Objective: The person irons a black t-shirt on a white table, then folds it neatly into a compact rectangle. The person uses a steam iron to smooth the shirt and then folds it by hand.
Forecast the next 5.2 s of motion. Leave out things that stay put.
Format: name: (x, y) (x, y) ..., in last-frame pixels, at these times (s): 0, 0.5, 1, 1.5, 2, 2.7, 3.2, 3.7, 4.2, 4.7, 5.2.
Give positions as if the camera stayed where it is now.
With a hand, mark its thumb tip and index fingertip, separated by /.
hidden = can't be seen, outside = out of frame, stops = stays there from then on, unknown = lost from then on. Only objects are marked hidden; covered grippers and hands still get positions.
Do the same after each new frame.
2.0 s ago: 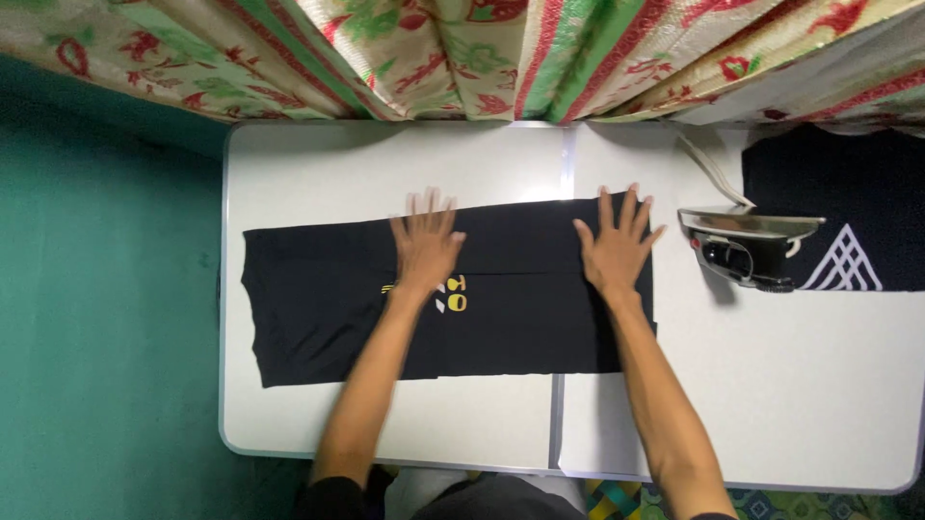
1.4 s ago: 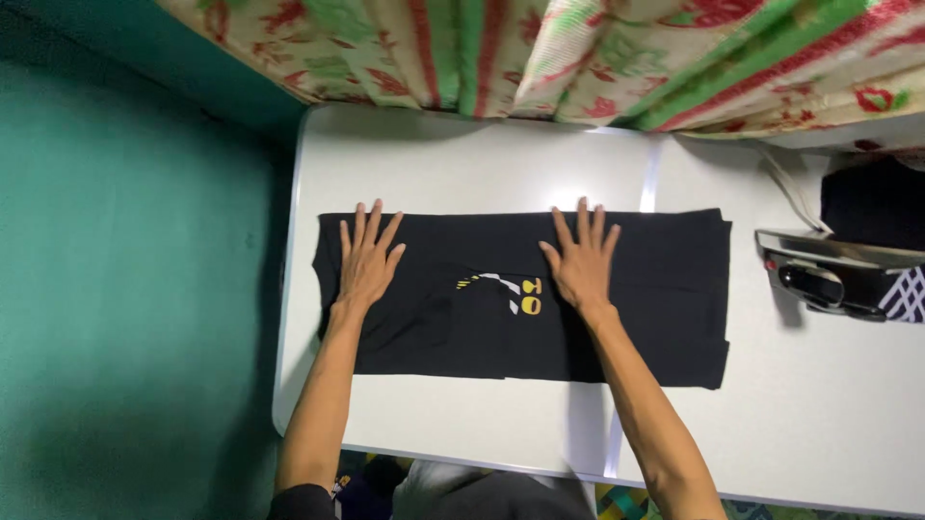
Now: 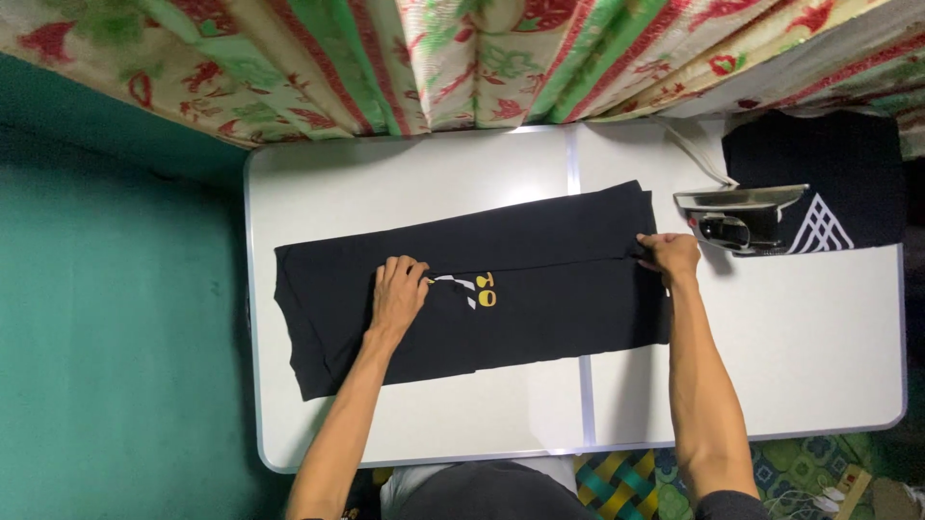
left hand: (424, 281)/(426, 269) (410, 274)/(416, 267) (411, 285)/(413, 270) (328, 241)/(324, 226) (290, 241)/(283, 246) (279, 251)/(269, 254) (273, 248)/(264, 251) (291, 271)/(277, 272) (334, 358)/(325, 361) (326, 367)/(316, 369) (315, 278)/(309, 254)
right hand: (636, 236)/(645, 239) (654, 240)/(670, 238) (647, 253)/(656, 244) (635, 189)/(649, 198) (654, 195)/(657, 203) (640, 219)/(653, 225) (638, 227)/(651, 237) (595, 244)/(594, 249) (397, 329)/(407, 334) (403, 340)/(399, 326) (363, 270)/(365, 243)

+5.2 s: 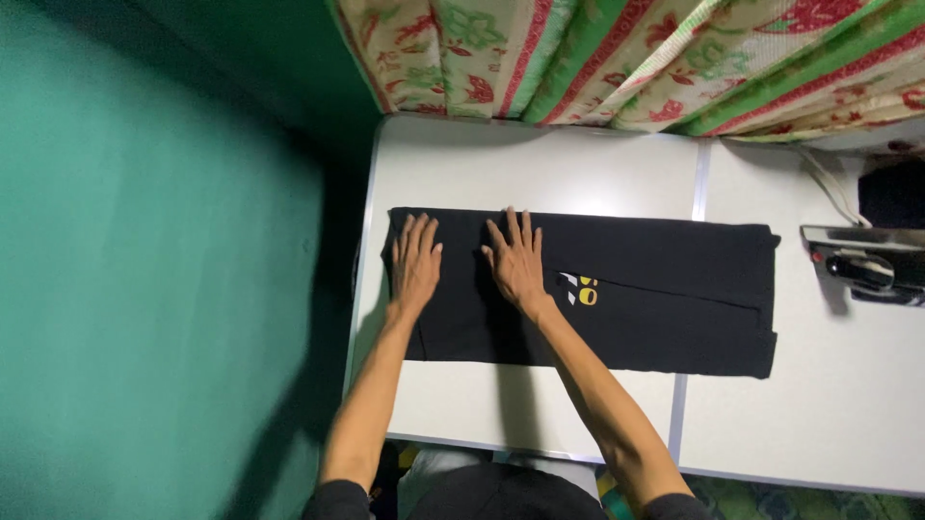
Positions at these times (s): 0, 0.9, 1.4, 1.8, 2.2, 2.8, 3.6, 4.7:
black t-shirt with yellow and white print: (581, 290) (581, 290) (566, 286) (555, 280) (574, 273) stops
left hand: (438, 245)/(436, 221) (457, 228)/(430, 190) (498, 209)/(496, 200) (508, 206)/(497, 209) (532, 202)/(533, 192) (639, 256)/(633, 213) (641, 261)/(637, 212) (494, 210)/(466, 185)
right hand: (482, 247)/(487, 221) (678, 244)/(716, 222) (735, 228)/(739, 223) (738, 234)/(737, 227) (757, 220)/(759, 213) (694, 231)/(722, 207) (638, 240)/(653, 206) (687, 233)/(714, 206)

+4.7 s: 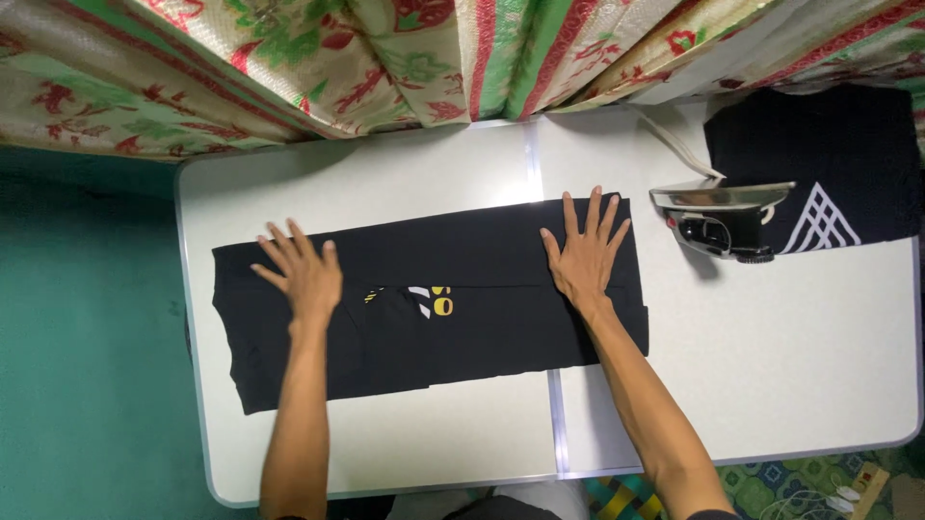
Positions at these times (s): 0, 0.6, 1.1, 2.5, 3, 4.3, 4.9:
left hand: (329, 245)/(292, 223) (340, 253)/(330, 221) (257, 270)/(254, 242) (302, 314)/(280, 282) (285, 347)/(243, 321) (237, 296)/(223, 272) (240, 271)/(213, 237)
right hand: (542, 229)/(566, 194) (541, 230)/(565, 193) (343, 264)/(332, 224) (314, 321)/(318, 284) (315, 323)/(322, 285) (291, 293)/(297, 253) (368, 232)/(398, 197)

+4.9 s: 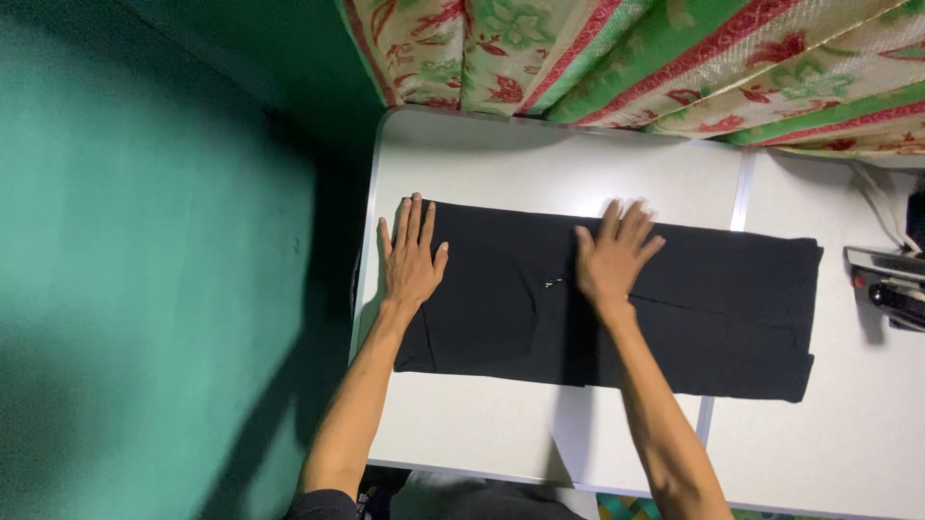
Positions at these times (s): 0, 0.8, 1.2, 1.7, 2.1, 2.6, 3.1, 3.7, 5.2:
black t-shirt with yellow and white print: (603, 302) (603, 302) (603, 302) (603, 302) (603, 302) (612, 308) (622, 301) (619, 296) (643, 300)
left hand: (447, 242)/(433, 204) (437, 228)/(437, 199) (459, 221)/(429, 185) (576, 247)/(592, 232) (608, 267)/(603, 220) (593, 229)/(589, 229) (574, 224)/(580, 210) (608, 238)/(603, 201) (699, 280)/(688, 229)
right hand: (577, 228)/(613, 200) (598, 214)/(633, 184) (682, 232)/(716, 210) (656, 255)/(669, 224) (758, 247)/(788, 226) (714, 243)/(716, 244) (790, 223)/(795, 230) (810, 222)/(819, 222) (750, 274)/(775, 238)

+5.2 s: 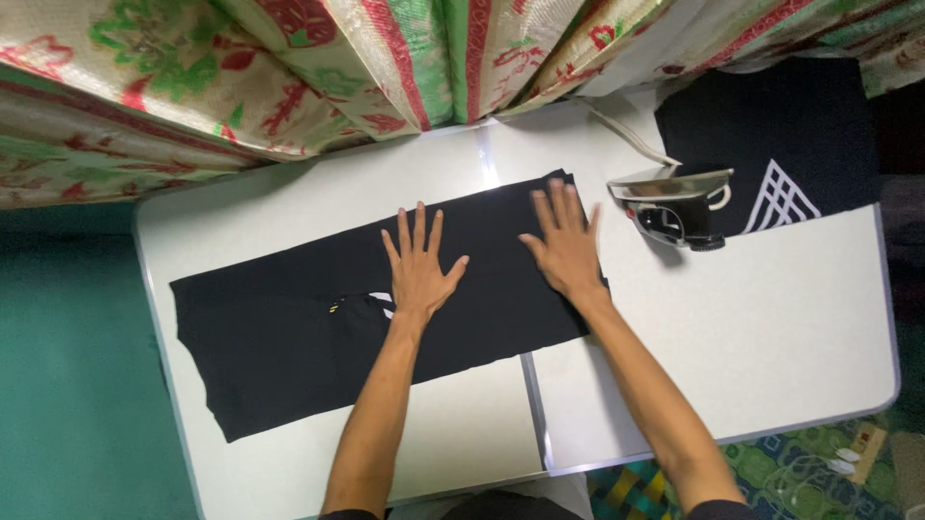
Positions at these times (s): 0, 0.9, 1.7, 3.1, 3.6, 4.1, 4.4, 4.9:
left hand: (469, 258)/(441, 212) (466, 255)/(440, 210) (464, 258)/(437, 212) (485, 245)/(464, 208) (234, 277)/(195, 261) (257, 285)/(240, 252) (186, 289)/(161, 261) (182, 285)/(155, 255)
right hand: (521, 235)/(535, 192) (465, 236)/(468, 199) (471, 241)/(476, 203) (508, 211)/(520, 173) (499, 211)/(513, 174) (375, 251)/(369, 226) (352, 229)/(351, 199) (288, 256)/(291, 213)

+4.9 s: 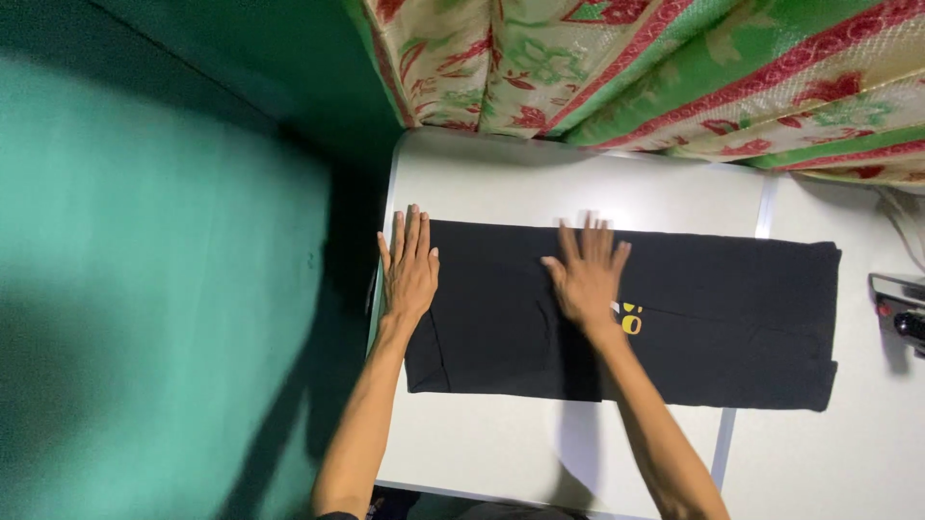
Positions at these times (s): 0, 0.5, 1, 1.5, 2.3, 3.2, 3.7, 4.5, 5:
left hand: (434, 249)/(426, 213) (463, 284)/(463, 248) (472, 329)/(458, 291) (506, 343)/(504, 313) (452, 351)/(419, 327) (463, 288)/(444, 252) (430, 262)/(423, 231) (486, 249)/(467, 212) (495, 248)/(483, 214)
right hand: (543, 258)/(561, 219) (490, 285)/(497, 249) (499, 313)/(506, 275) (511, 322)/(521, 288) (510, 324)/(522, 290) (466, 293)/(479, 255) (430, 272)/(430, 235) (559, 242)/(582, 206) (720, 272)/(758, 255)

